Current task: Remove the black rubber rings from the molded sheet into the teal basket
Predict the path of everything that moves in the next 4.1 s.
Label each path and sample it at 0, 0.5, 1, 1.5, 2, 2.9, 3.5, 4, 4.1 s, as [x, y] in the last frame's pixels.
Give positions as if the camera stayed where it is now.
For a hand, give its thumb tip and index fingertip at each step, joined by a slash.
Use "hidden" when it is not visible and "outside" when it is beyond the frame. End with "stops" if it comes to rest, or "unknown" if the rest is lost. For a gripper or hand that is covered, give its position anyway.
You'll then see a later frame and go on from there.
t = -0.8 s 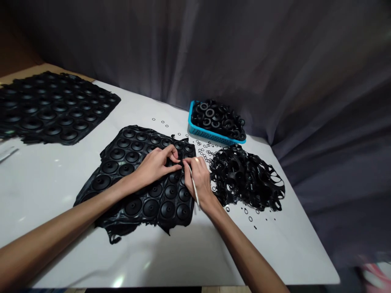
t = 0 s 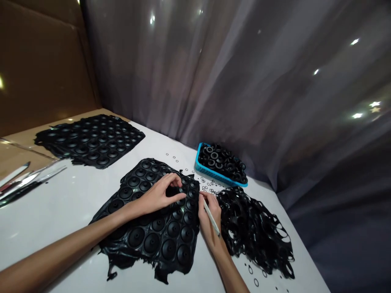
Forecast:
thin white flat tool: [211, 217] [210, 219] [206, 222] [205, 221] [205, 221] [204, 223] [201, 227] [205, 233] [194, 234]
left hand: [186, 195]/[181, 188] [172, 165]/[156, 178] [169, 161]/[161, 179] [180, 183]/[165, 183] [152, 177]/[168, 170] [156, 179]/[161, 179] [164, 182]/[167, 177] stops
right hand: [202, 195]/[198, 194] [200, 196]/[199, 192] [198, 199]/[194, 193] [197, 199]/[194, 193] [196, 199]/[193, 194] [195, 199]/[192, 194] [191, 201]/[186, 199] [193, 202]/[188, 199] [186, 206]/[183, 200]

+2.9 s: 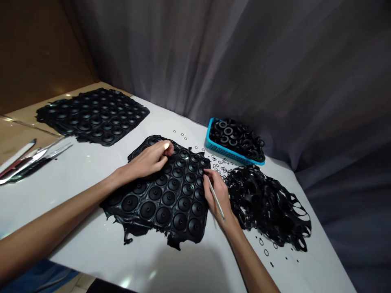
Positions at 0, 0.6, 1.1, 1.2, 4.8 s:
thin white flat tool: [216, 199] [213, 202] [217, 208] [205, 208] [192, 198]
left hand: [164, 156]/[169, 156] [172, 159]/[176, 154] [172, 159]/[175, 154] [172, 159]/[175, 154] [178, 167]/[178, 162]
right hand: [206, 176]/[203, 172] [202, 178]/[196, 176] [205, 179]/[198, 176] [197, 182]/[193, 177] unknown

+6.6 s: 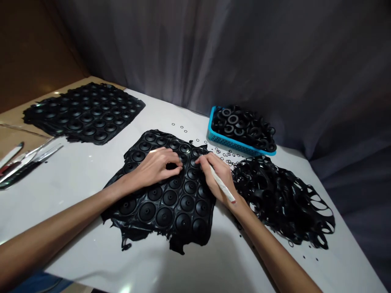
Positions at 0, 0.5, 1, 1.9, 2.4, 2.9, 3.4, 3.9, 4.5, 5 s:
thin white flat tool: [221, 184] [214, 180] [213, 181] [198, 189] [198, 189] [195, 197] [202, 189] [204, 191] [195, 201] [221, 189]
right hand: [200, 159]/[198, 163] [191, 171]/[189, 173] [191, 172]/[189, 174] [185, 170]/[184, 177] [184, 170]/[180, 171] [186, 166]/[181, 172] [185, 168]/[182, 174] [184, 171]/[184, 175] [188, 167]/[183, 169] [212, 163]/[206, 166]

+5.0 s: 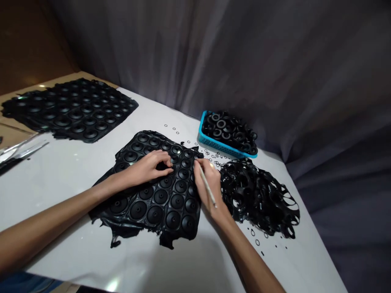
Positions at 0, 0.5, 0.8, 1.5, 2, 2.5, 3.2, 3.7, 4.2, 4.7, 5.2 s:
thin white flat tool: [208, 187] [234, 195] [216, 204] [188, 180] [189, 177] [186, 182] [186, 181] [186, 177] [185, 179] [184, 179] [180, 183]
left hand: [174, 169]/[168, 169] [175, 169]/[169, 168] [169, 170]/[169, 165] [158, 165]/[160, 164] [158, 165]/[163, 163] [162, 163]/[161, 164] stops
right hand: [201, 163]/[195, 166] [227, 172]/[226, 160] [208, 181]/[205, 182] [169, 162]/[169, 165] [166, 164]/[167, 166] [165, 167]/[166, 169] [166, 166]/[167, 170] [167, 162]/[168, 167] [166, 165]/[167, 170] [165, 164]/[166, 169] [163, 166]/[161, 167]

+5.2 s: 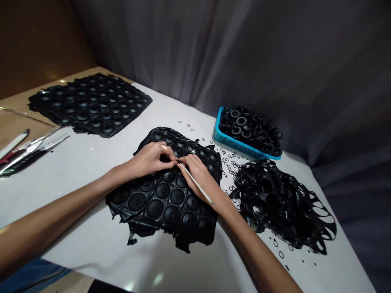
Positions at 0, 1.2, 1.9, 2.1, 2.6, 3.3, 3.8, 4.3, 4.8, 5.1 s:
thin white flat tool: [196, 184] [192, 185] [198, 183] [199, 182] [194, 186] [191, 192] [193, 180] [258, 192] [227, 209] [222, 214]
left hand: [176, 162]/[175, 164] [179, 161]/[175, 164] [179, 161]/[175, 163] [179, 162]/[176, 161] [179, 163]/[177, 163] [178, 162]/[175, 165] [179, 165]/[174, 167] [158, 147]/[174, 144] [144, 145]/[145, 152] [154, 143]/[156, 141]
right hand: [179, 165]/[176, 165] [185, 160]/[179, 166] [182, 162]/[178, 166] [181, 164]/[180, 170] [179, 165]/[178, 171] [182, 160]/[179, 166] [191, 155]/[184, 159] [246, 175]/[238, 173] [218, 179]/[211, 172] [207, 180]/[199, 173]

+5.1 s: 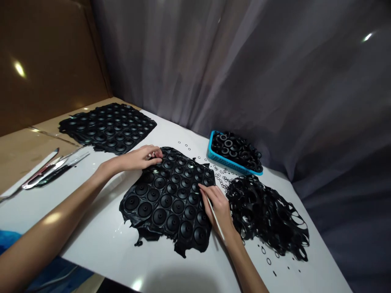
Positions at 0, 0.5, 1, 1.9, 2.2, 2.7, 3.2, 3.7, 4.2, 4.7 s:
thin white flat tool: [216, 220] [195, 182] [199, 182] [197, 191] [195, 190] [196, 190] [195, 190] [191, 192] [190, 194] [184, 204]
left hand: [161, 160]/[161, 159] [164, 174]/[163, 162] [170, 175]/[173, 174] [174, 173]/[172, 175] stops
right hand: [203, 191]/[196, 185] [179, 165]/[176, 162] [178, 166]/[178, 168] [178, 177]/[176, 177] [177, 177]/[175, 177] [176, 176]/[175, 178] [177, 175]/[175, 179] [178, 173]/[175, 176] [178, 174]/[180, 174] [184, 181]/[174, 175]

